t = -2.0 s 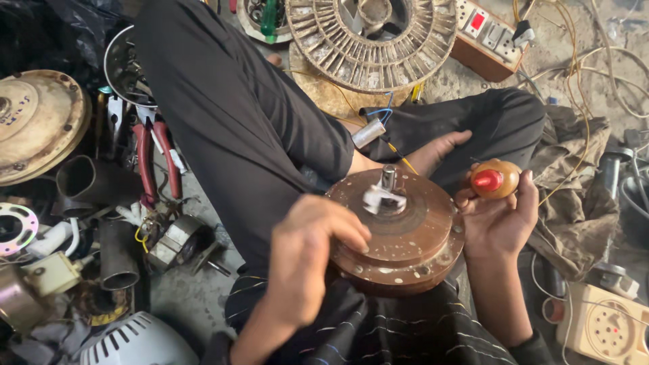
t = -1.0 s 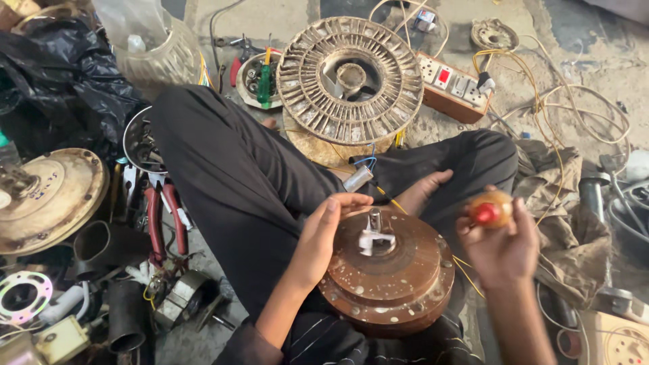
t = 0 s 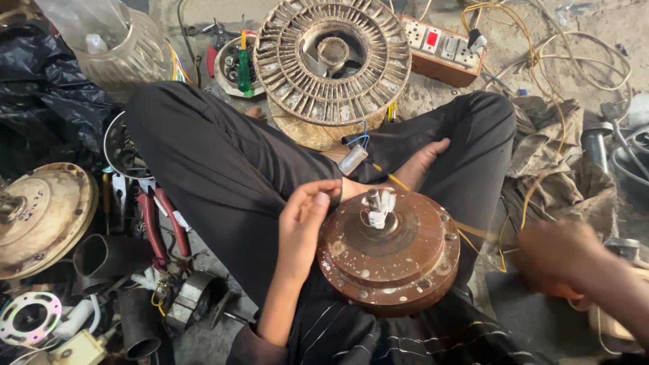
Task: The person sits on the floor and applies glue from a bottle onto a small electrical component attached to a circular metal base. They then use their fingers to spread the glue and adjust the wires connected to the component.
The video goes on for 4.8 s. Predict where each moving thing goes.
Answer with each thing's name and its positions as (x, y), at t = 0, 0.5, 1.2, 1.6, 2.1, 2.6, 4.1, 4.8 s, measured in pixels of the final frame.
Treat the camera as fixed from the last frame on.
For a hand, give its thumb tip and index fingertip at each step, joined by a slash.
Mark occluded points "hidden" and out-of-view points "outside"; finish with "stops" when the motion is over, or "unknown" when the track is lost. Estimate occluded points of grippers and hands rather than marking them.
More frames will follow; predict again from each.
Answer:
round brown fan motor: (388, 249) (388, 249) (388, 249) (388, 249) (388, 249) (384, 246) (375, 245) (375, 245)
long yellow wire: (536, 185) (524, 179) (516, 164) stops
left hand: (320, 194)/(334, 184) (328, 189)/(335, 171) (282, 162)/(295, 156) (284, 163)/(297, 157) (287, 163)/(299, 157) (348, 197)/(355, 170) (336, 183)/(342, 158) (344, 190)/(352, 165)
right hand: (521, 264)/(542, 266) (536, 229)/(501, 232) (420, 133)/(418, 130) (409, 140)/(411, 132) stops

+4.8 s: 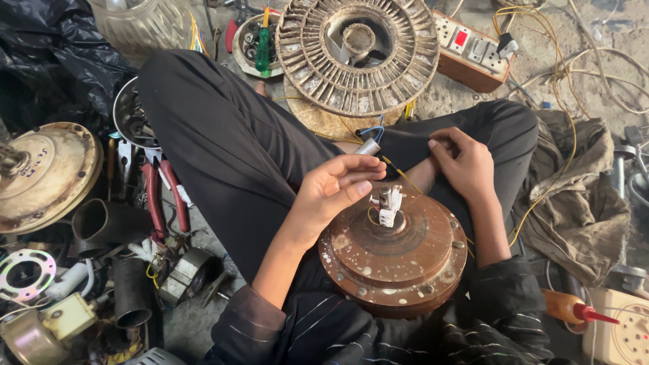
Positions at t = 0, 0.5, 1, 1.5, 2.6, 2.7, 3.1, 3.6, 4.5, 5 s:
left hand: (367, 188)/(376, 162) (386, 200)/(390, 182) (379, 191)/(377, 163) (383, 197)/(386, 170) (383, 196)/(387, 170) (383, 197)/(387, 170) (384, 196)/(385, 169) (384, 198)/(382, 169) (387, 201)/(392, 176) (389, 202)/(385, 174)

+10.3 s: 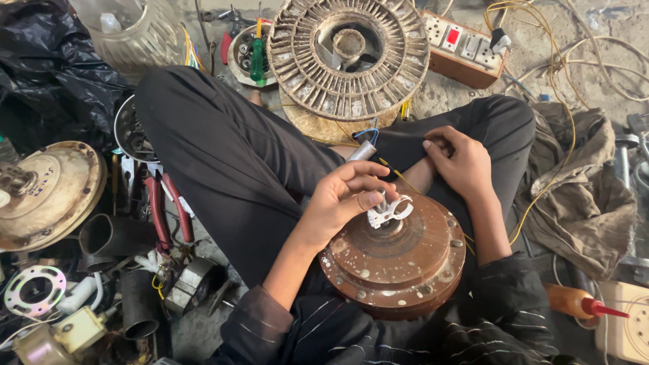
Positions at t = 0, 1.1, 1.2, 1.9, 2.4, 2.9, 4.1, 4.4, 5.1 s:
round brown fan motor: (392, 250) (392, 251) (392, 252) (391, 253) (391, 253) (391, 253) (381, 247) (384, 240) (376, 231)
silver capacitor with blue leads: (362, 153) (362, 153) (362, 153) (362, 153) (360, 155) (395, 160) (443, 172) (452, 208) (441, 195)
left hand: (378, 197)/(385, 172) (378, 195)/(376, 169) (377, 196)/(379, 171) (367, 189)/(366, 160) (355, 162)/(343, 150) (395, 174)/(383, 152) (402, 198)/(394, 200) (410, 214)/(411, 206) (351, 192)/(337, 187)
right hand: (426, 145)/(431, 135) (426, 145)/(431, 135) (426, 145)/(431, 136) (426, 145)/(430, 137) (425, 147)/(430, 137) (422, 164)/(414, 146) (450, 178)/(451, 156) (464, 216)/(463, 195) (446, 188)/(445, 176)

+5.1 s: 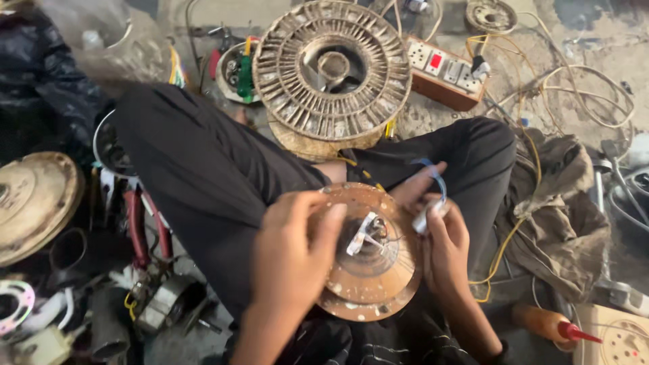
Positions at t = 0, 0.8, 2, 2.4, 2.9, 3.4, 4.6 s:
round brown fan motor: (365, 251) (370, 249) (328, 71) stops
silver capacitor with blue leads: (429, 216) (421, 198) (431, 40) (304, 104) (320, 55) (315, 60) (275, 93)
left hand: (339, 216)/(325, 209) (315, 255)/(310, 234) (278, 2)/(276, 30) (297, 103)/(299, 77) (293, 40)/(303, 37) (285, 46)/(299, 34) (284, 63)/(303, 18)
right hand: (435, 209)/(433, 196) (438, 191)/(417, 194) (419, 53)/(430, 30) (325, 131)/(333, 100) (327, 80)/(337, 50) (326, 84)/(333, 59) (327, 81)/(322, 49)

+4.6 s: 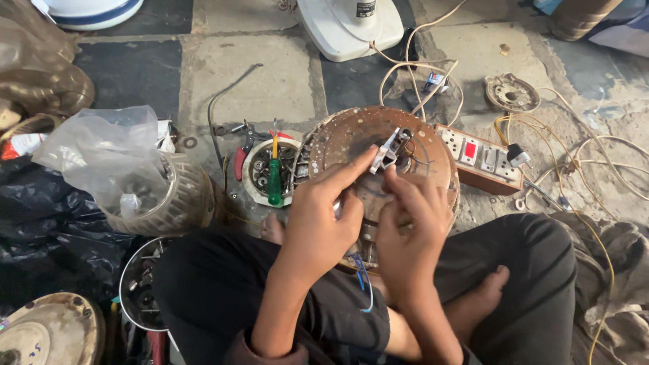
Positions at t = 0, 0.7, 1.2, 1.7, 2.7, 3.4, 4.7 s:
silver capacitor with blue leads: (343, 225) (299, 197) (323, 195) (351, 112) (412, 113) (400, 122) (376, 141)
left hand: (351, 193)/(372, 149) (280, 131)/(271, 131) (351, 201)/(347, 187) (355, 92)/(347, 118) (358, 115)/(358, 119) (352, 152)/(361, 128) (371, 141)/(367, 118)
right hand: (394, 202)/(389, 173) (418, 218)/(418, 188) (381, 206)/(379, 192) (410, 89)/(408, 90) (416, 127)/(399, 105) (410, 128)/(389, 109) (394, 119)/(370, 101)

